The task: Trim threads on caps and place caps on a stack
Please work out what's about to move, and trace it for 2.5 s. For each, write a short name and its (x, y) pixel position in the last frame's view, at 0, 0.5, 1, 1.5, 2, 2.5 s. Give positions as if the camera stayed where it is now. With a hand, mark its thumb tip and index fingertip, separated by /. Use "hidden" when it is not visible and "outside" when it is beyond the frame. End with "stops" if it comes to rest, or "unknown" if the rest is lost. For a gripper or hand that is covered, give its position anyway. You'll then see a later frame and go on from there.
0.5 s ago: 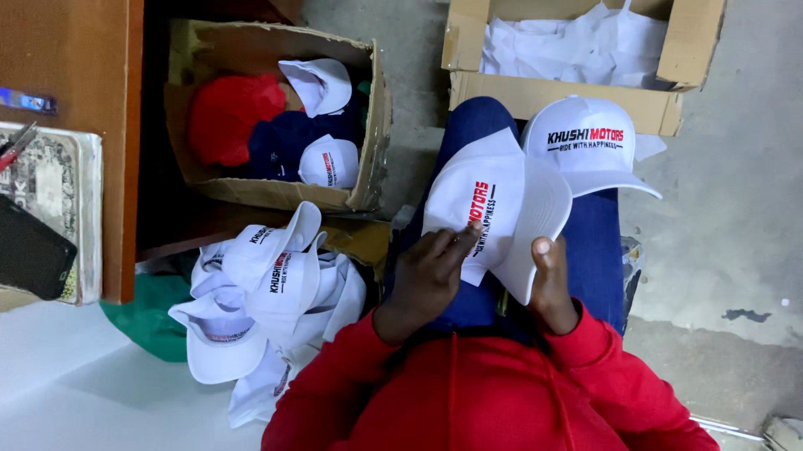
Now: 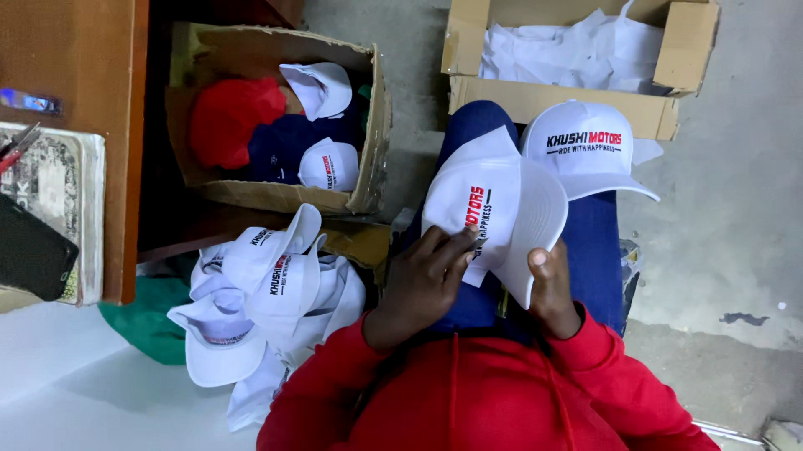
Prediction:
left hand: (469, 255)/(481, 236) (474, 255)/(484, 234) (478, 251)/(486, 230) (466, 244)/(471, 219) (479, 255)/(485, 238) (468, 254)/(476, 242)

